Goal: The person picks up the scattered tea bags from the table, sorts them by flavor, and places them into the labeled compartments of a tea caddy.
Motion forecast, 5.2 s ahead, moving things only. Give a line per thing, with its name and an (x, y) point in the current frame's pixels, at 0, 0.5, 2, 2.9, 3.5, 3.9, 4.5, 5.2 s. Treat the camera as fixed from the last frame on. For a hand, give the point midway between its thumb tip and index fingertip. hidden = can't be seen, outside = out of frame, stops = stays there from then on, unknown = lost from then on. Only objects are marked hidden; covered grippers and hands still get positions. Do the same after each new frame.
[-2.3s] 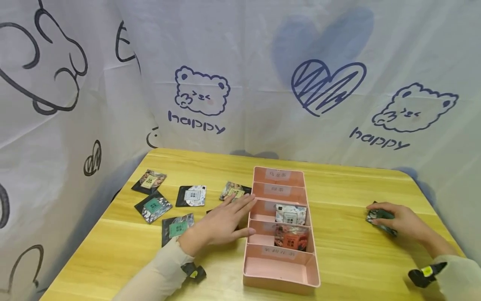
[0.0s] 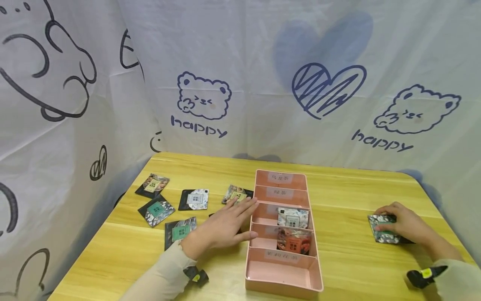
green and black tea bag: (387, 228) (391, 227) (367, 200) (346, 197) (329, 206) (320, 214) (307, 235) (306, 257)
right hand: (365, 218) (373, 213) (361, 185) (341, 181) (325, 190) (317, 195) (304, 213) (298, 232)

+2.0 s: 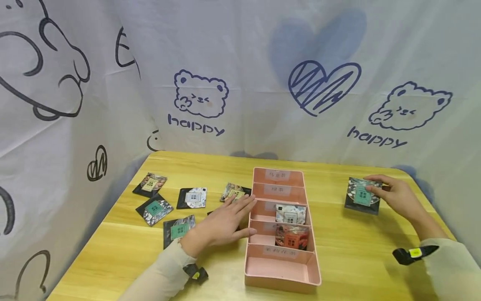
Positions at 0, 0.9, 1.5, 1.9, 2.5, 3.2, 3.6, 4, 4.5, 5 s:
green and black tea bag: (363, 196) (342, 193) (326, 202) (317, 210) (305, 230) (304, 253) (298, 252) (299, 259) (297, 264) (296, 267)
right hand: (357, 181) (337, 177) (322, 186) (314, 192) (302, 209) (296, 228) (292, 228) (291, 236) (293, 244) (293, 249)

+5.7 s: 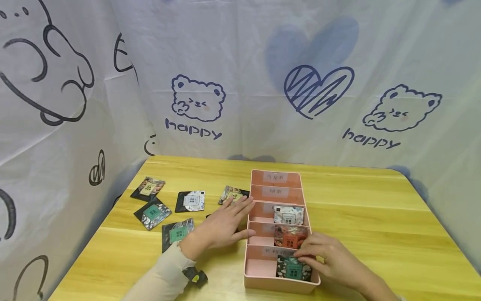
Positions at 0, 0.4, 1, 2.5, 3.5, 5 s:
right hand: (292, 253) (297, 244) (300, 228) stops

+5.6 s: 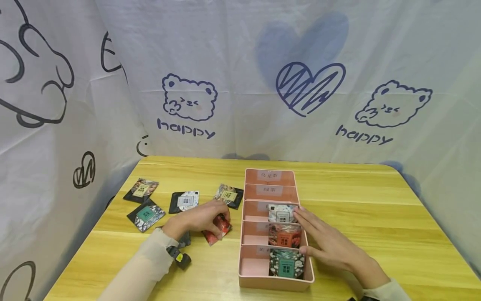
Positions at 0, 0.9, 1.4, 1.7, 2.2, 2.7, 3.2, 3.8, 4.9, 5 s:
red and black tea bag: (216, 229) (212, 216) (211, 208) (213, 205) (218, 200) (236, 205) (253, 213) (261, 217) (260, 235) (259, 235)
left hand: (226, 225) (222, 206) (220, 196) (222, 192) (225, 187) (238, 188) (255, 196) (262, 200) (260, 218) (258, 216)

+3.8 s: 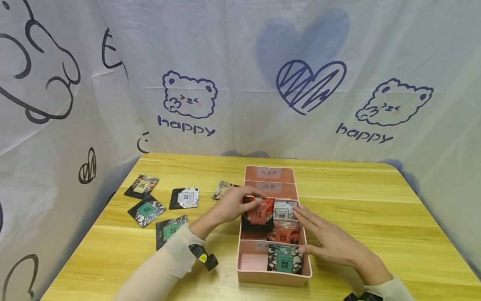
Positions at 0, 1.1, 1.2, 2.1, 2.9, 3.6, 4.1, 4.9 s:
red and black tea bag: (259, 214) (257, 232) stops
left hand: (260, 198) (258, 216) (257, 213) (233, 191) (224, 184) stops

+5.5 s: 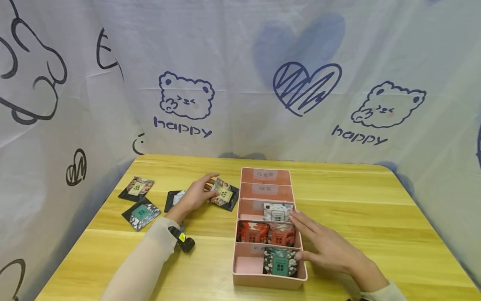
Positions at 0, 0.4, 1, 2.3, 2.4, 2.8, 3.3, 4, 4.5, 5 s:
yellow and black tea bag: (224, 194) (223, 193) (223, 179) (247, 159) (249, 159) (260, 161) (267, 168) (272, 177) (276, 179) (277, 178)
left hand: (219, 181) (219, 179) (221, 166) (247, 146) (249, 146) (260, 148) (268, 156) (273, 167) (277, 173) (276, 170)

